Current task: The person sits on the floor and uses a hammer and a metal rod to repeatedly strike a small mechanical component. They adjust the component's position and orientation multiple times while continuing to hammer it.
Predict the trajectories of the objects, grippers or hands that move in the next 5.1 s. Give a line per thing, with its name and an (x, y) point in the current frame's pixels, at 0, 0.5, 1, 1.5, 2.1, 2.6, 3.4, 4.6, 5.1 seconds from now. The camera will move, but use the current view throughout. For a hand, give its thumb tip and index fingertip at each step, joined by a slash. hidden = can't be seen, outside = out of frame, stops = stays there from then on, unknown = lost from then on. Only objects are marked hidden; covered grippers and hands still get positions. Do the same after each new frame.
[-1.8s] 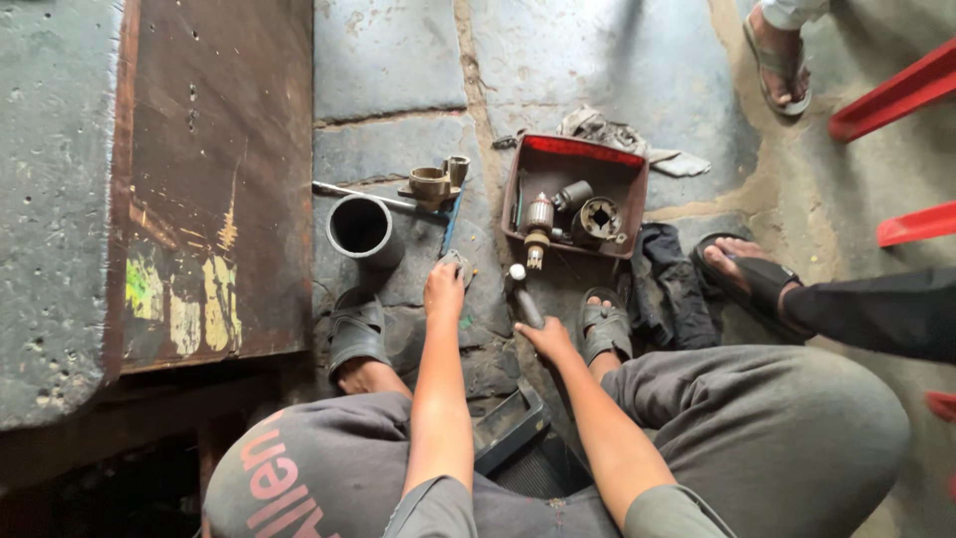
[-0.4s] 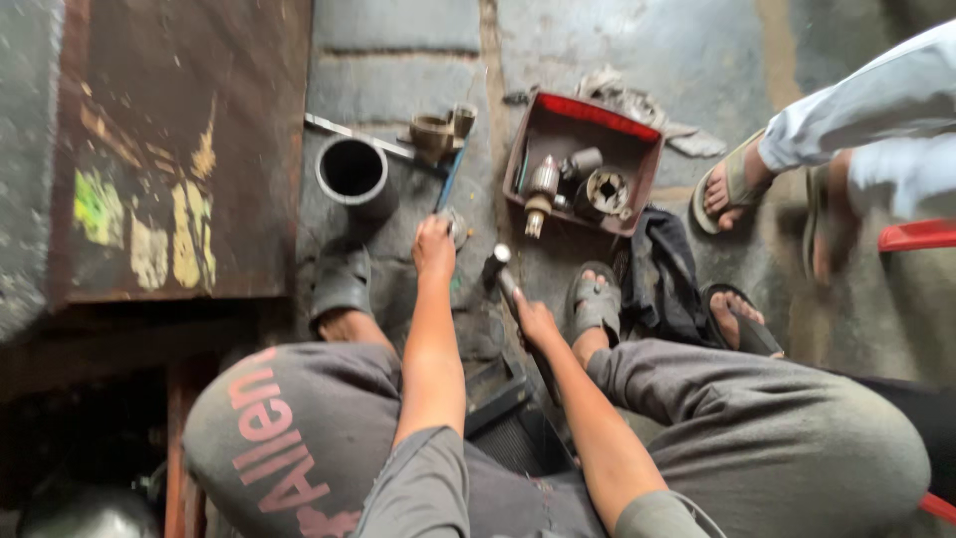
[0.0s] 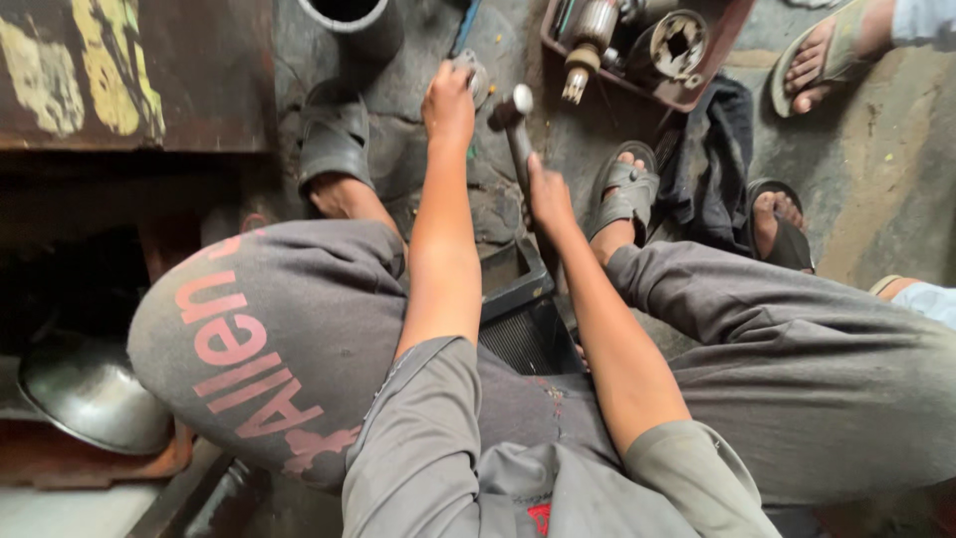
hammer with steel head: (520, 146) (533, 80) (517, 84) (523, 89) (510, 97) (501, 93) (517, 66) (516, 84) (517, 85)
left hand: (468, 70)/(475, 59) (474, 67)/(484, 57) (494, 75)/(490, 69) (482, 73)/(484, 65) (476, 74)/(474, 67) stops
right hand: (529, 143)/(526, 183) (548, 99)/(536, 136) (536, 106)/(540, 134) (544, 100)/(546, 136) (530, 109)/(537, 137) (521, 108)/(524, 143) (539, 86)/(537, 110) (535, 102)/(538, 144) (531, 99)/(536, 139)

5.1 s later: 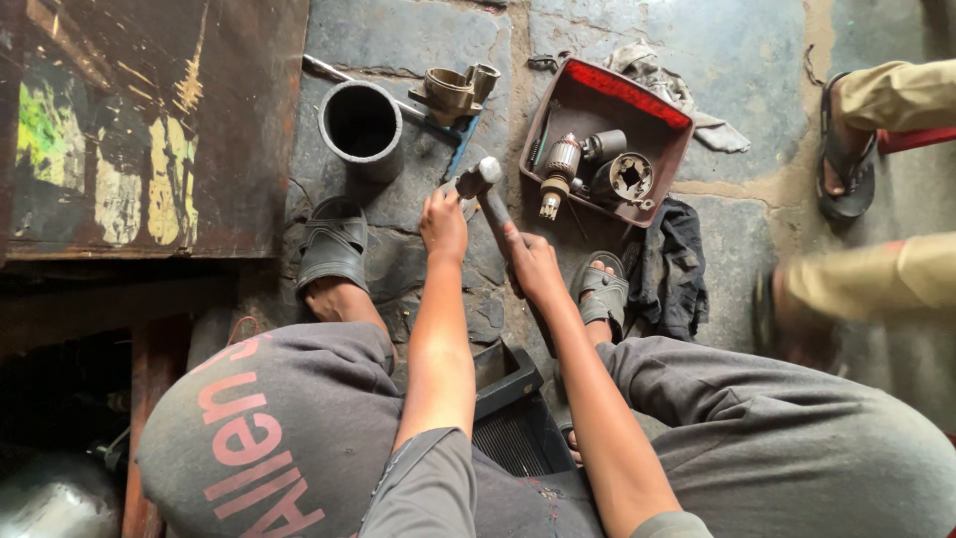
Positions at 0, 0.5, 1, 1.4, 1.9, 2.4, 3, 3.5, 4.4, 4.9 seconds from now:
hammer with steel head: (496, 211) (513, 203) (496, 208) (496, 213) (516, 232) (528, 267) (538, 266) (559, 268) stops
short metal rod: hidden (456, 196) (452, 197) (455, 204) (446, 198) (421, 177) (451, 202) (449, 202) (452, 208) (454, 208)
left hand: (456, 196)/(459, 187) (458, 197)/(458, 189) (457, 199)/(458, 189) (458, 205)/(459, 194) (462, 201)/(451, 193) (428, 186)/(435, 187) (456, 218)/(442, 201) stops
right hand: (509, 223)/(512, 255) (522, 217)/(526, 247) (507, 226)/(514, 255) (505, 226)/(517, 248) (524, 244)/(529, 275) (529, 276)/(534, 308) (534, 281)/(547, 300) (555, 277)/(562, 299) stops

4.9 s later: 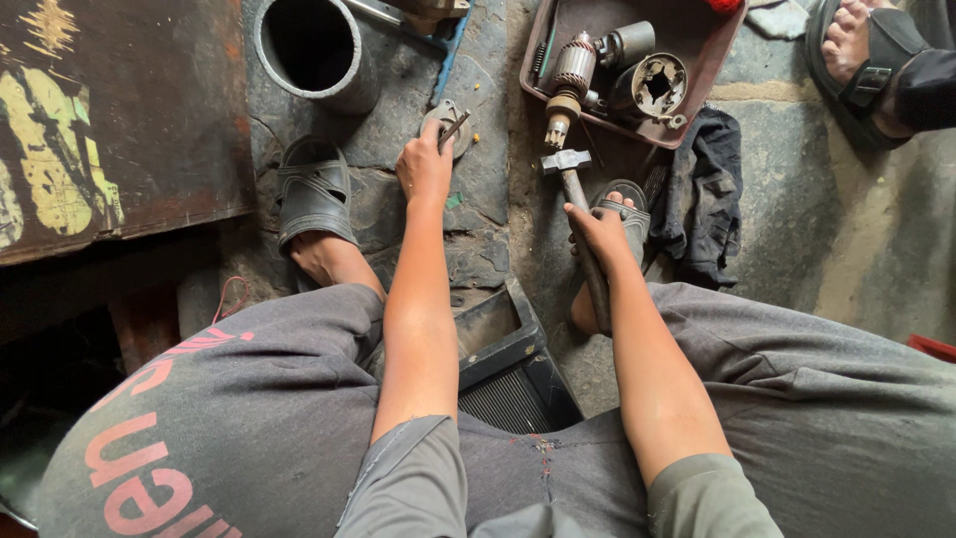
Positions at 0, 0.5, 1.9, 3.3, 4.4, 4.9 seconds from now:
hammer with steel head: (574, 191) (563, 180) (542, 151) (542, 148) (541, 153) (546, 132)
short metal rod: (451, 130) (422, 113) (485, 294) (486, 291) (541, 329) (592, 261)
left hand: (451, 136)/(440, 128) (446, 113)/(415, 105) (432, 287)/(431, 284) (441, 286)/(440, 276) (506, 327)/(498, 320) (539, 269)/(543, 248)
right hand: (569, 205)/(576, 225) (536, 194)/(563, 203) (518, 174)/(537, 179) (515, 170)/(542, 168) (512, 175)/(535, 176) (526, 149)/(534, 157)

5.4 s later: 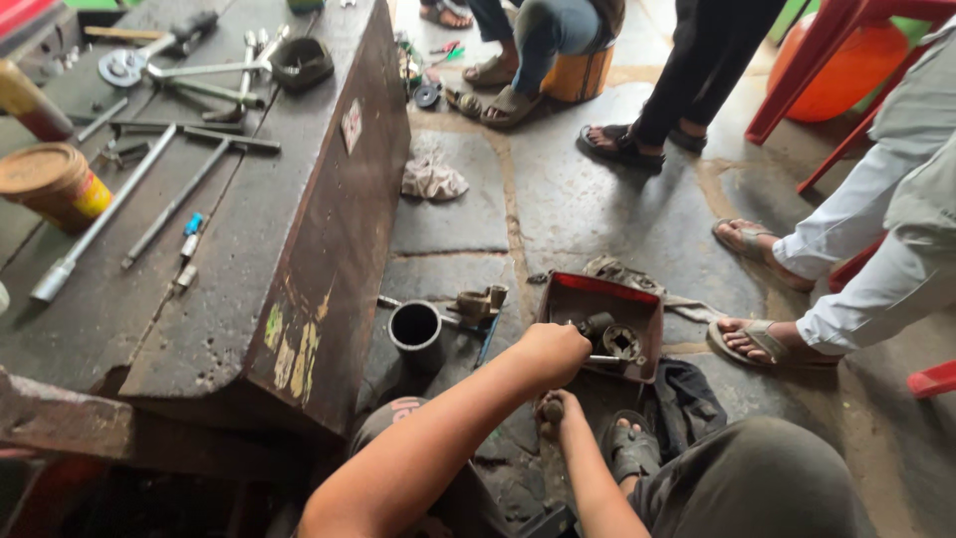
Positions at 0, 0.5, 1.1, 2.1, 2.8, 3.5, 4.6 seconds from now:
hammer with steel head: (550, 409) (550, 409) (556, 410) (558, 416) (564, 417) stops
short metal rod: (600, 359) (603, 362) (535, 400) (546, 405) hidden hidden hidden
left hand: (569, 362)/(570, 362) (564, 362)/(570, 363) (506, 403)/(502, 403) (515, 433)/(524, 435) (540, 438)/(544, 438) (539, 441)/(540, 437) (541, 450)/(544, 440)
right hand: (547, 367)/(537, 377) (549, 375)/(541, 381) (556, 378)/(540, 386) (552, 381)/(542, 392) (552, 378)/(540, 385) (554, 379)/(540, 385) (563, 386)/(540, 388)

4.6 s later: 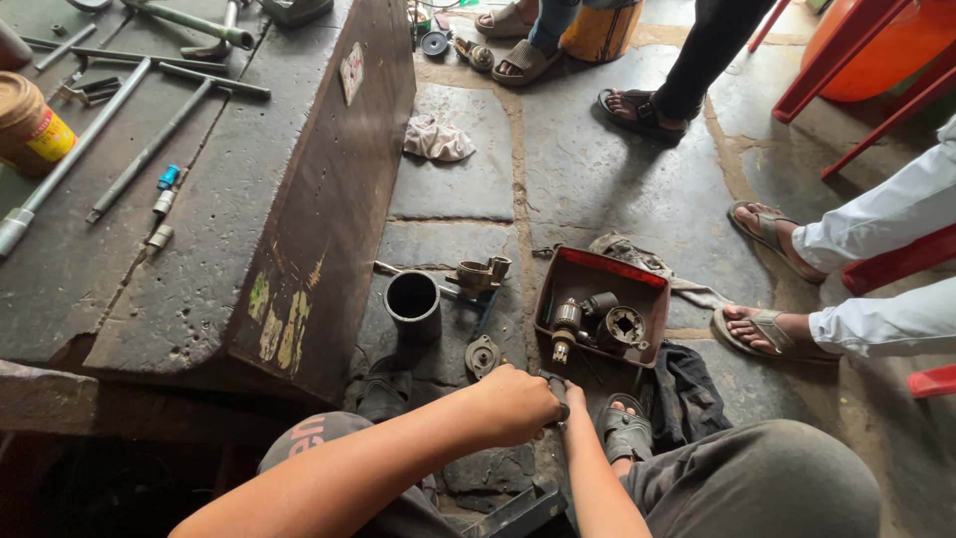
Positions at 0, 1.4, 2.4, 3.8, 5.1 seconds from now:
hammer with steel head: (559, 400) (542, 412) (534, 330) (524, 369) (553, 380)
short metal rod: hidden (511, 425) (478, 331) (493, 357) (468, 353)
left hand: (536, 434)/(539, 424) (492, 433)/(485, 426) (490, 326)/(482, 325) (498, 355)/(493, 353) (476, 366)/(467, 358)
right hand: (560, 364)/(536, 365) (538, 363)/(531, 373) (525, 352)/(538, 354) (534, 368)/(530, 395) (557, 380)/(557, 412)

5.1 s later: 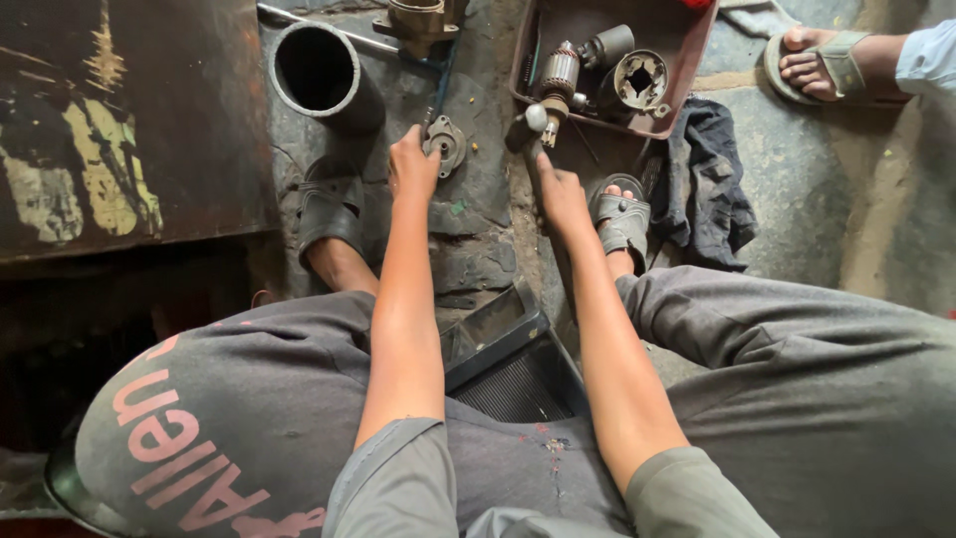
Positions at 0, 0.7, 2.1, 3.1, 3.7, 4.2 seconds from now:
hammer with steel head: (535, 151) (581, 198) (565, 198) stops
short metal rod: (426, 126) (434, 147) (420, 122) (428, 145) stops
left hand: (439, 142)/(426, 133) (446, 154)/(431, 129) (428, 112)/(424, 119) (443, 150)/(425, 142) (445, 150)/(426, 142) (445, 139)/(427, 127)
right hand: (539, 152)/(540, 188) (581, 195)/(578, 235) (566, 199)/(562, 235) (565, 199)/(559, 236) (567, 197)/(560, 236) (558, 194)/(557, 227)

